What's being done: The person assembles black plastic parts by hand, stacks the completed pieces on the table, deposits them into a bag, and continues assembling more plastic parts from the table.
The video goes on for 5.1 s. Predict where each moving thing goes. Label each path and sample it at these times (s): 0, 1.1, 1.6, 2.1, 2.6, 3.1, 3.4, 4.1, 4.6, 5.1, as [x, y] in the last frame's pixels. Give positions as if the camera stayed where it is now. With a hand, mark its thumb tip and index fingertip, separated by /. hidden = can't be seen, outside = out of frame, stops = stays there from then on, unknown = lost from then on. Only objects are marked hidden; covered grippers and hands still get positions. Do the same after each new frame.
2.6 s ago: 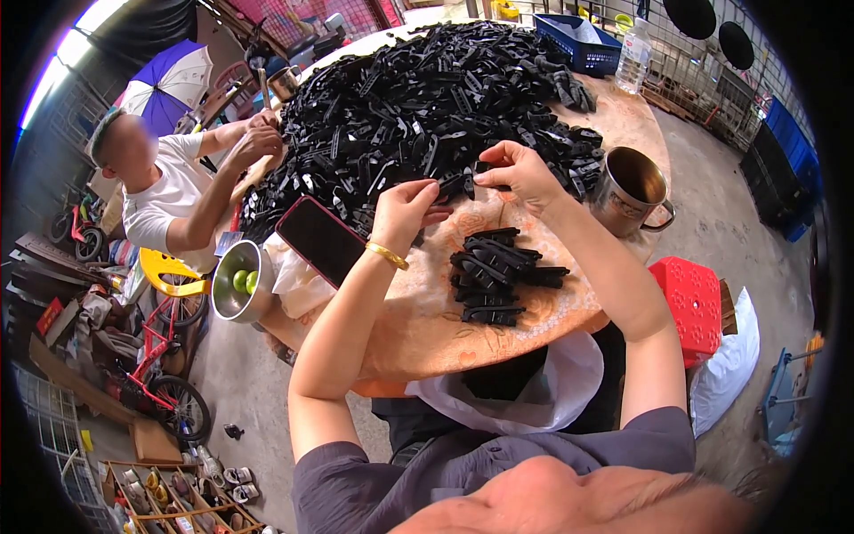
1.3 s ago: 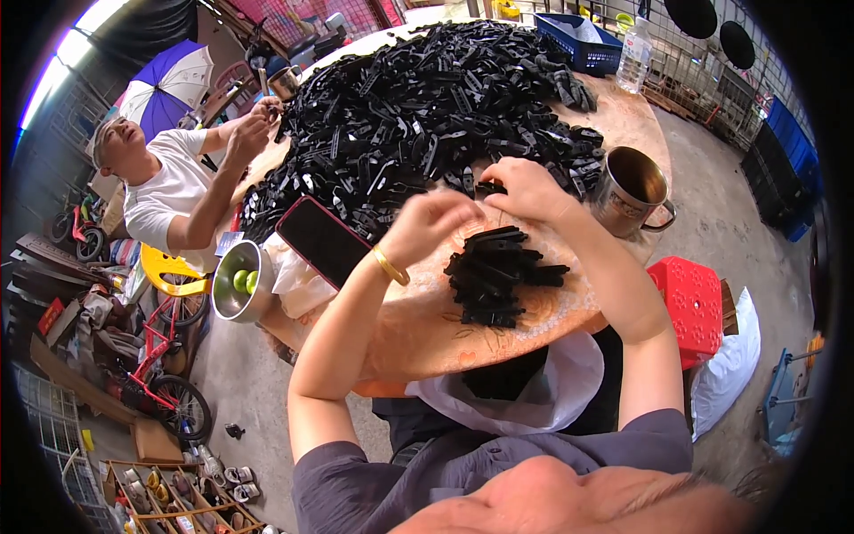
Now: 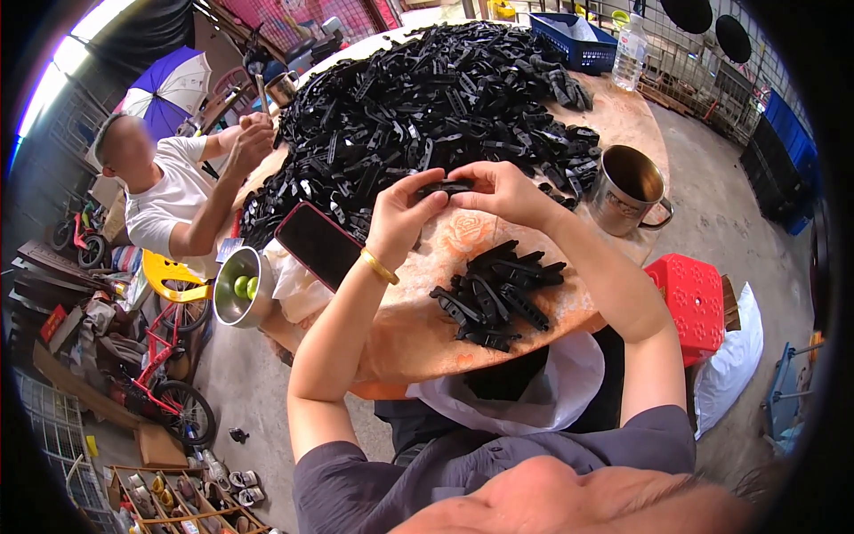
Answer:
black plastic clip: [444, 187] [495, 249] [495, 249] [495, 249] [495, 249] [495, 249] [495, 249] hidden hidden hidden
long black plastic part: hidden [439, 208] [442, 209] [439, 210] [449, 199] [452, 197] [452, 194] [478, 256] hidden hidden
small black plastic part: hidden hidden [478, 168] [486, 162] [464, 184] [465, 186] [465, 191] hidden hidden hidden
small black plastic part: hidden hidden hidden [498, 198] hidden hidden hidden [495, 195] [469, 174] [468, 188]
long black plastic part: hidden hidden hidden hidden hidden hidden hidden hidden [430, 183] [448, 195]
left hand: [442, 197]/[443, 176] [430, 181]/[445, 181] [435, 195]/[445, 185] [436, 193]/[445, 187] [445, 192]/[462, 195] [442, 196]/[452, 185] [455, 206]/[451, 181] [374, 187]/[370, 166] [443, 196]/[442, 176] [450, 199]/[452, 180]
right hand: [457, 198]/[453, 176] [525, 212]/[520, 186] [486, 181]/[468, 151] [480, 167]/[476, 153] [458, 197]/[452, 181] [460, 199]/[454, 182] [468, 206]/[462, 188] [488, 208]/[491, 189] [462, 185]/[454, 168] [461, 201]/[460, 183]

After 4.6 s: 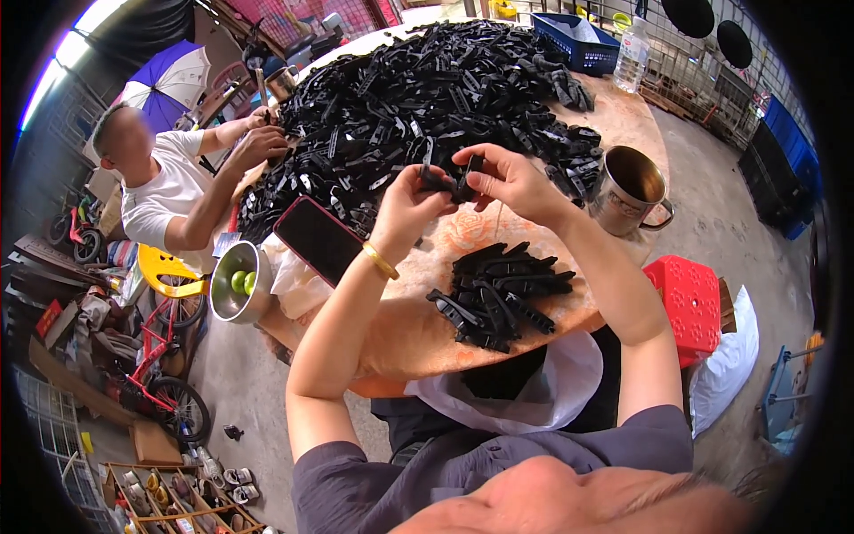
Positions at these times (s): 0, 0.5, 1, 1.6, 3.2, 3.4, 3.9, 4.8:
small black plastic part: [474, 171] [471, 184] [471, 189] hidden hidden hidden hidden hidden
long black plastic part: [434, 179] [451, 191] [454, 191] [478, 252] [478, 252] [478, 252] hidden hidden
black plastic clip: hidden hidden hidden hidden [462, 197] [458, 192] [481, 246] [477, 243]
left hand: [446, 192]/[445, 172] [453, 196]/[455, 176] [457, 205]/[451, 173] [445, 160]/[429, 162] [456, 199]/[457, 172] [456, 202]/[455, 174] [481, 230]/[487, 223] [434, 178]/[439, 175]
right hand: [466, 181]/[458, 164] [464, 198]/[464, 179] [472, 205]/[464, 183] [500, 181]/[490, 161] [469, 211]/[461, 184] [468, 207]/[465, 186] [493, 150]/[489, 139] [498, 171]/[499, 160]

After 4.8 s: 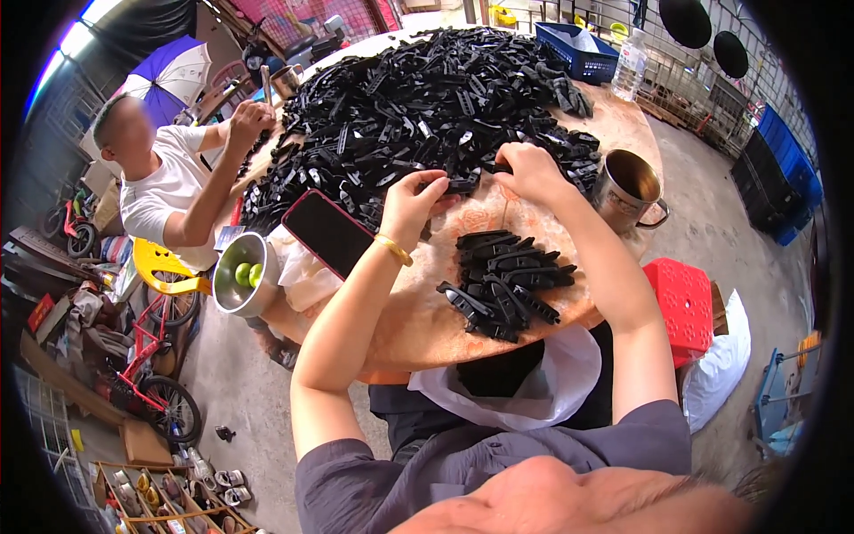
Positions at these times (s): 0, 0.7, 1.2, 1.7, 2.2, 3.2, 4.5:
long black plastic part: [451, 186] [449, 201] [452, 191] [454, 183] [484, 244] [480, 239] hidden
small black plastic part: [496, 168] [466, 180] [467, 181] [472, 180] hidden hidden hidden
small black plastic part: hidden hidden hidden hidden hidden [462, 199] [474, 181]
left hand: [441, 176]/[445, 174] [447, 181]/[459, 180] [446, 183]/[453, 174] [457, 192]/[452, 165] [487, 233]/[493, 223] [392, 145]/[390, 145] [457, 201]/[457, 177]
right hand: [501, 172]/[502, 161] [463, 190]/[449, 162] [467, 195]/[457, 178] [470, 193]/[462, 176] [476, 188]/[464, 173] [466, 197]/[457, 180] [471, 199]/[467, 181]

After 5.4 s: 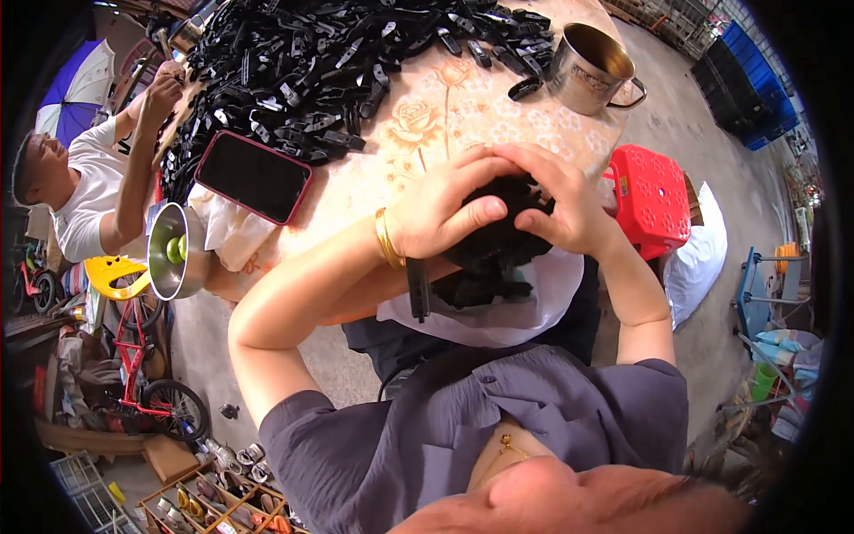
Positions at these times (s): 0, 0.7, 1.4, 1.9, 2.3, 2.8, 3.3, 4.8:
bunch of assembled black plastic pieces: [491, 240] [473, 283] hidden hidden hidden hidden hidden hidden
heap of loose black plastic parts: [320, 48] [320, 48] [341, 24] [328, 30] [330, 54] [323, 56] [326, 44] [325, 19]
left hand: [505, 209]/[515, 167] [494, 185]/[507, 184] [484, 195]/[488, 147] [483, 202]/[488, 149] [487, 212]/[496, 152] [494, 209]/[503, 150] [486, 192]/[493, 141] [292, 68]/[298, 56]
right hand: [513, 226]/[503, 148] [529, 214]/[533, 187] [472, 5]/[494, 2] [377, 20]/[407, 16] outside outside [315, 49]/[319, 49] [395, 124]/[375, 120]

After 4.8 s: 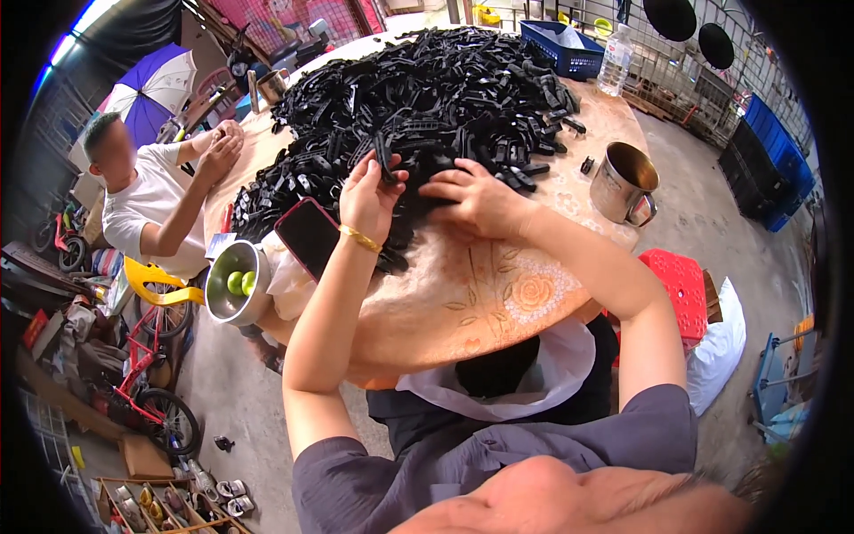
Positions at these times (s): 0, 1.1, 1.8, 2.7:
long black plastic part: [384, 159] [440, 179] [438, 190] [493, 253]
small black plastic part: hidden [469, 172] [457, 188] hidden
left hand: [373, 158]/[378, 148] [435, 183]/[442, 179] [446, 201]/[439, 178] [475, 246]/[479, 230]
right hand: [450, 226]/[434, 220] [457, 188]/[452, 164] [461, 196]/[457, 181] [470, 199]/[469, 187]

